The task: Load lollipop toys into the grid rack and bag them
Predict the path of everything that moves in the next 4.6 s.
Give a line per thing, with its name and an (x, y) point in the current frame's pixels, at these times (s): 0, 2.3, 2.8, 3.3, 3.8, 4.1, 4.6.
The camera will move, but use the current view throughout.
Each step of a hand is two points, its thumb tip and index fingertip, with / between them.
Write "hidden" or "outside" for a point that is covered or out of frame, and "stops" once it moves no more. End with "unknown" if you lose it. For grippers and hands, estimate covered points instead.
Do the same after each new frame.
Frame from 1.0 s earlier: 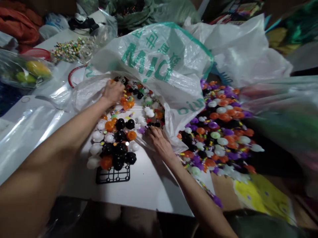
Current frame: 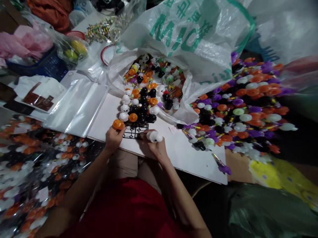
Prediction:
orange lollipop toy: (118, 124) (136, 120) stops
white lollipop toy: (154, 137) (144, 122) stops
white lollipop toy with purple collar: hidden (164, 122) (152, 122) (154, 121) stops
orange lollipop toy with yellow collar: hidden (110, 114) (113, 120) (112, 124) (116, 121) (124, 119) (122, 120)
black lollipop toy with red collar: hidden hidden hidden hidden (179, 113) (168, 138) (146, 134)
left hand: (125, 129)/(123, 127) (110, 110)/(107, 107) (103, 117)/(105, 110) (124, 126)/(121, 126) (123, 124)/(121, 128) (125, 124)/(124, 123) (136, 131)/(131, 115)
right hand: (141, 138)/(142, 136) (149, 126)/(150, 127) (149, 127)/(148, 125) (166, 92)/(162, 92) (169, 114)/(171, 110) (149, 137)/(151, 135) (140, 135)/(140, 133)

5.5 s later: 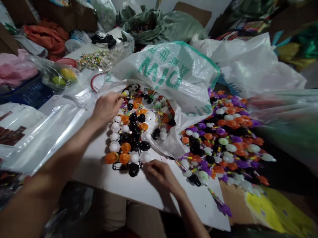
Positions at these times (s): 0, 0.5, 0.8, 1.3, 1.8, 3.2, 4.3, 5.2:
black grid rack: (128, 154) (128, 154) (128, 154) (128, 154) (128, 154) (128, 154) (128, 154) (124, 162)
orange lollipop toy: (124, 159) (124, 159) (124, 159) (124, 159) (124, 159) (124, 159) (124, 159) (120, 166)
white lollipop toy: (134, 157) (134, 157) (134, 157) (134, 157) (134, 157) (134, 157) (134, 157) (131, 165)
white lollipop toy with purple collar: (145, 157) (145, 157) (145, 157) (145, 157) (145, 157) (145, 157) (145, 157) (142, 167)
orange lollipop toy with yellow collar: (111, 158) (111, 158) (111, 158) (111, 158) (111, 158) (111, 158) (111, 158) (104, 163)
black lollipop toy with red collar: (134, 170) (134, 170) (134, 170) (134, 170) (134, 170) (134, 170) (134, 170) (128, 179)
black lollipop toy with red collar: hidden hidden (85, 149) (119, 168) (118, 165) (120, 165) (120, 165) (118, 173)
orange lollipop toy with purple collar: hidden hidden hidden hidden hidden (95, 156) (108, 170) (103, 178)
orange lollipop toy with green collar: hidden hidden hidden hidden hidden (152, 180) (143, 171) (141, 183)
right hand: (147, 162)/(144, 163) (142, 110)/(135, 103) (144, 111)/(142, 108) (162, 134)/(159, 132) (152, 117)/(148, 114) (141, 172)/(140, 167) (138, 171)/(137, 173) (137, 175)/(136, 177)

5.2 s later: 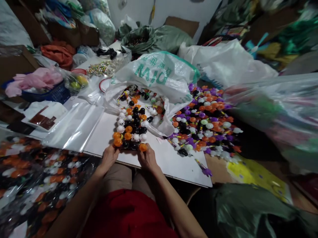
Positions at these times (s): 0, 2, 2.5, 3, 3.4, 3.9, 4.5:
small pink paper label: hidden (165, 144) (162, 147) (167, 146) (167, 136) (131, 117) (131, 117)
clear plastic bag: (77, 126) (77, 126) (80, 121) (84, 120) (83, 124) (83, 121) (88, 123)
right hand: (140, 146)/(140, 149) (167, 149)/(165, 148) (162, 151)/(160, 152) (167, 145)/(166, 147) (170, 130)/(170, 136) (137, 131)/(136, 126) (105, 144)/(103, 140)

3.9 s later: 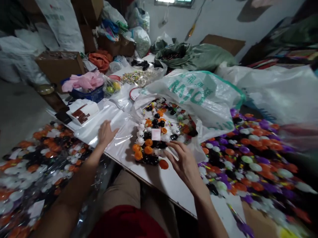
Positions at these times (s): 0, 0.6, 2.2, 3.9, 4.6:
clear plastic bag: (108, 124) (114, 128) outside (136, 92) (145, 107)
left hand: (117, 129)/(112, 124) (118, 124)/(115, 116) unknown
right hand: (163, 152)/(163, 145) (130, 157)/(128, 152) unknown

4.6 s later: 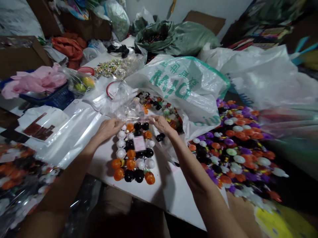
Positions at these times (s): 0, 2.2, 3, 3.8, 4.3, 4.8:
black grid rack: (135, 157) (139, 207) (132, 213) (137, 207) (137, 207) outside
orange lollipop toy: (131, 164) outside hidden (130, 235) (130, 235) hidden
white lollipop toy with purple collar: (150, 163) outside outside outside outside hidden
orange lollipop toy with green collar: (150, 178) hidden outside outside outside outside
small pink paper label: (140, 143) (150, 237) outside outside outside (137, 198)
clear plastic bag: (124, 106) (142, 137) (139, 147) (143, 158) (137, 198) hidden
left hand: (124, 121)/(120, 125) (126, 167)/(124, 168) unknown
right hand: (149, 114)/(149, 122) (153, 169)/(154, 171) (154, 187)/(154, 195) (168, 191)/(167, 193) outside unknown

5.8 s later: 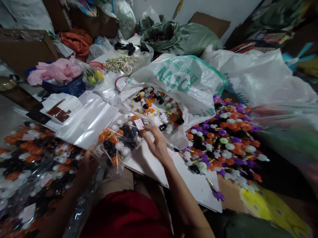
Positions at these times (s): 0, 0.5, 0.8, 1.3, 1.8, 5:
black grid rack: (118, 141) (122, 141) (122, 140) (122, 140) (120, 141) outside
small pink paper label: (139, 124) (139, 126) (137, 127) (137, 127) (133, 129) hidden
clear plastic bag: (117, 142) (120, 143) (118, 144) (118, 144) (117, 144) outside
left hand: (100, 154)/(97, 146) (97, 149)/(97, 149) (70, 164)/(75, 162) (106, 197)/(108, 180) (90, 169)/(97, 165) outside
right hand: (142, 135)/(140, 129) (145, 126)/(145, 121) (150, 141)/(151, 136) (111, 198)/(106, 195) (119, 204)/(118, 205) unknown

